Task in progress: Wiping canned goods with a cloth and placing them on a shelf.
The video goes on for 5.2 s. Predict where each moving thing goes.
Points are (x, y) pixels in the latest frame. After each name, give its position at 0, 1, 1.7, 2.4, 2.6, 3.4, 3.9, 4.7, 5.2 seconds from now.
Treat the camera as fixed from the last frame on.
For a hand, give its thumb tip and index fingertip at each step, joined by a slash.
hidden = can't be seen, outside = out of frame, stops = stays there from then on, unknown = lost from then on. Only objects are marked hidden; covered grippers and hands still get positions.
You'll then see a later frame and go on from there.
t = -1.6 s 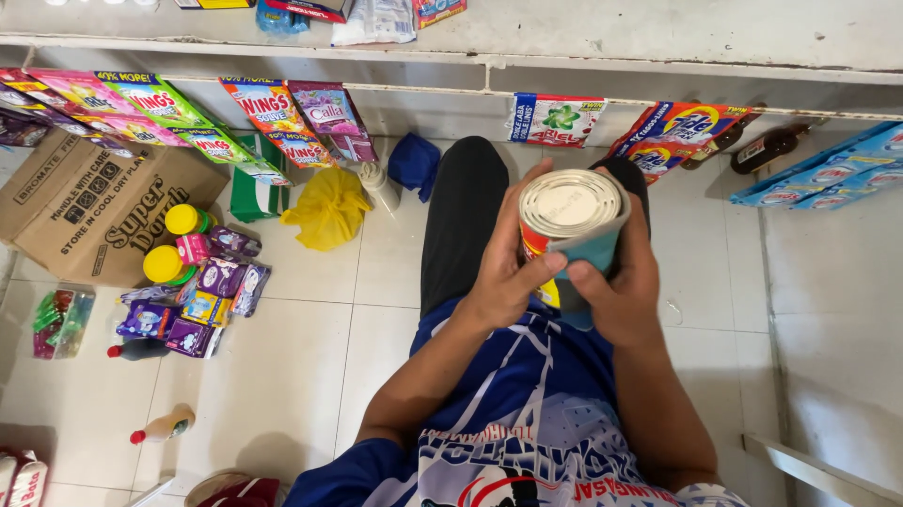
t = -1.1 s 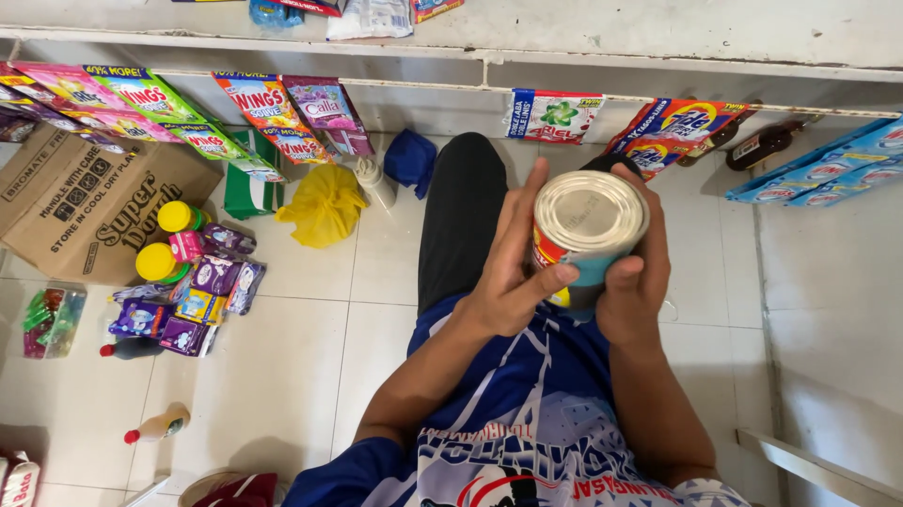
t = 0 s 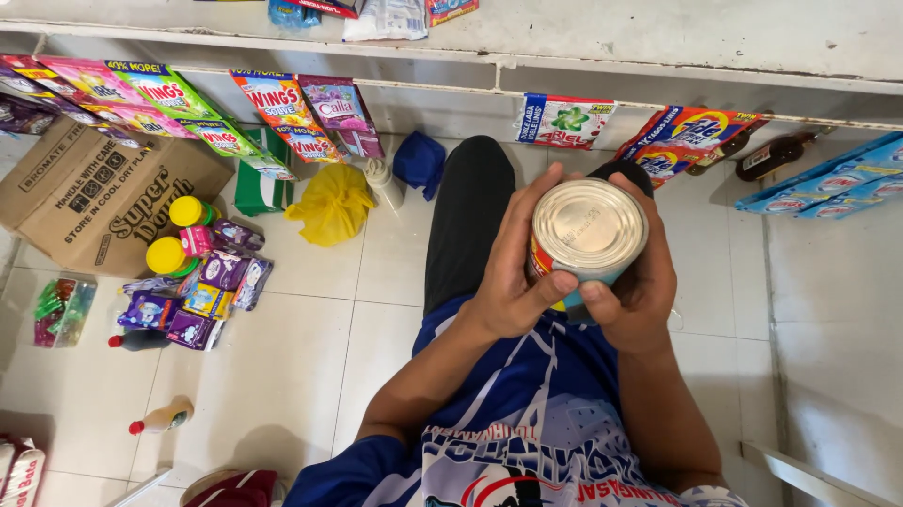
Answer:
red and yellow Alaska milk can: (583, 242) (582, 247) (576, 241) (581, 243) (587, 244) (608, 242) (606, 240) (587, 238) (581, 247)
teal and grey cloth: (581, 296) (586, 291) (579, 285) (575, 288) (584, 285) (605, 281) (603, 278) (591, 285) (614, 284)
left hand: (579, 284)/(557, 166) (566, 279)/(554, 180) (559, 266)/(538, 174) (567, 266)/(530, 202) (577, 268)/(541, 186) (595, 269)/(580, 189) (594, 265)/(565, 179) (591, 274)/(564, 180) (567, 271)/(563, 185)
right hand: (581, 286)/(622, 185) (585, 304)/(627, 194) (576, 292)/(620, 189) (581, 286)/(623, 187) (590, 283)/(631, 188) (621, 282)/(656, 189) (616, 273)/(654, 186) (606, 282)/(643, 191) (599, 291)/(636, 212)

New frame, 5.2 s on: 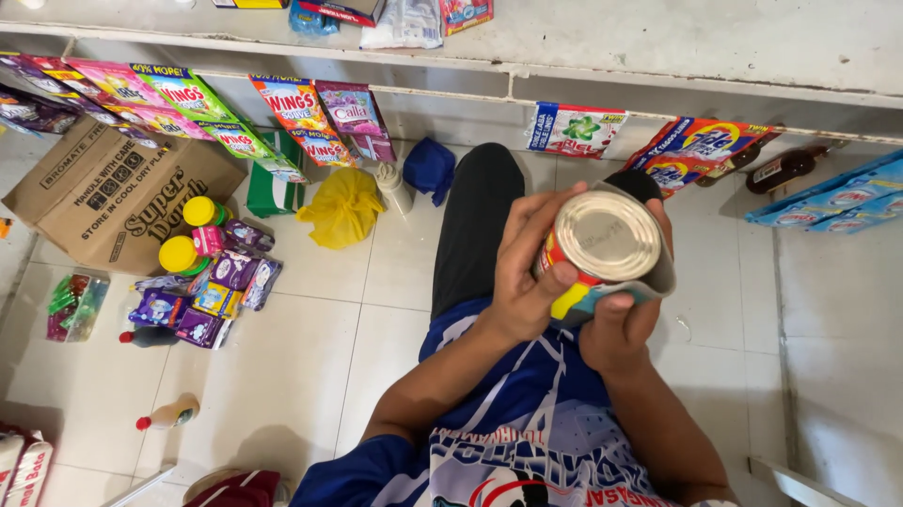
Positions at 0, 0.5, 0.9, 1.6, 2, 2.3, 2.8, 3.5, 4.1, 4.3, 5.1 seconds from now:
red and yellow Alaska milk can: (595, 251) (592, 252) (592, 246) (592, 250) (562, 232) (589, 258) (552, 239) (553, 236) (584, 217) (582, 210) (575, 207)
teal and grey cloth: (628, 289) (634, 287) (631, 277) (629, 288) (577, 292) (635, 292) (586, 277) (591, 268) (609, 248) (613, 249) (606, 253)
left hand: (582, 273)/(579, 190) (561, 277)/(574, 190) (615, 292)/(578, 188) (608, 296)/(582, 189) (540, 265)/(548, 178) (587, 298)/(589, 197) (529, 258)/(543, 176) (528, 228)/(533, 169) (552, 209)/(555, 187) (600, 239)/(566, 177) (549, 204)/(546, 160)
right hand: (612, 295)/(651, 218) (637, 300)/(647, 213) (681, 281)/(649, 185) (641, 286)/(629, 192) (579, 290)/(615, 213) (667, 269)/(650, 197) (585, 286)/(598, 206) (592, 268)/(587, 202) (623, 244)/(647, 176) (594, 238)/(646, 178) (609, 257)/(613, 199)

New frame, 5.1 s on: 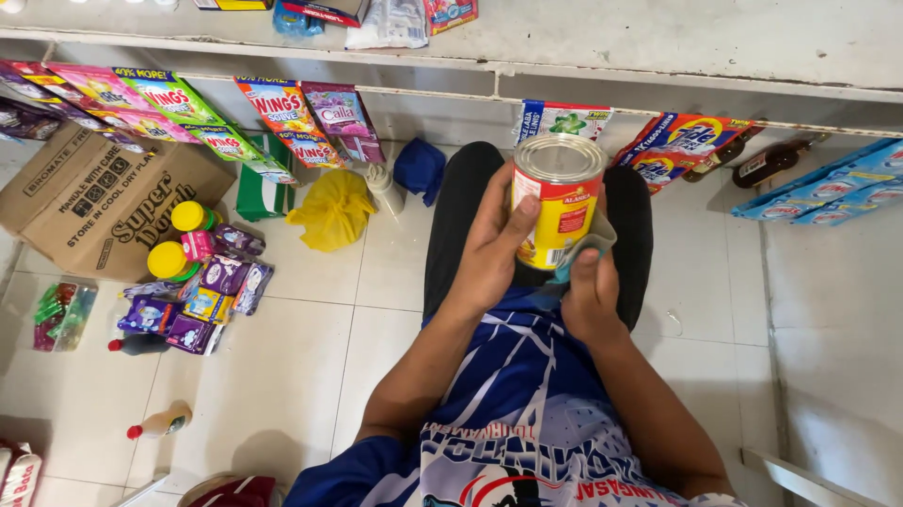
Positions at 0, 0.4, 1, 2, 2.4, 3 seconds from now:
red and yellow Alaska milk can: (556, 200) (554, 203) (549, 207) (566, 209) (574, 171) (613, 84)
teal and grey cloth: (587, 245) (599, 211) (593, 216) (595, 238) (601, 217) (581, 200)
left hand: (529, 197)/(527, 154) (521, 190)/(535, 153) (563, 220)/(539, 167) (533, 192)/(546, 161) (571, 184)/(562, 143) (613, 129)/(580, 34)
right hand: (590, 248)/(593, 192) (616, 203)/(598, 155) (595, 212)/(599, 148) (607, 230)/(625, 170) (626, 202)/(615, 148) (639, 177)/(614, 155)

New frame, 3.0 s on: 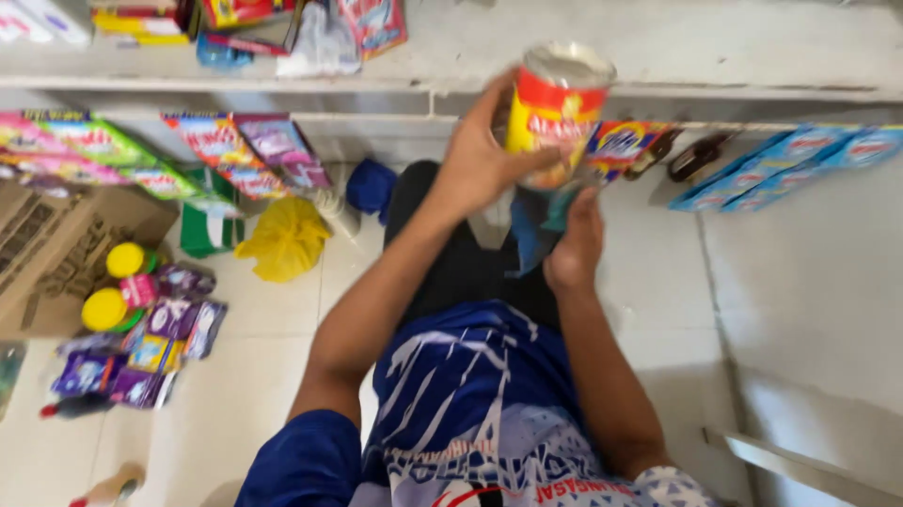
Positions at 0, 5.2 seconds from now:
red and yellow Alaska milk can: (556, 115) outside
teal and grey cloth: (540, 223) (538, 251)
left hand: (560, 157)/(522, 71) outside
right hand: (591, 198)/(566, 177) (582, 220)/(542, 219)

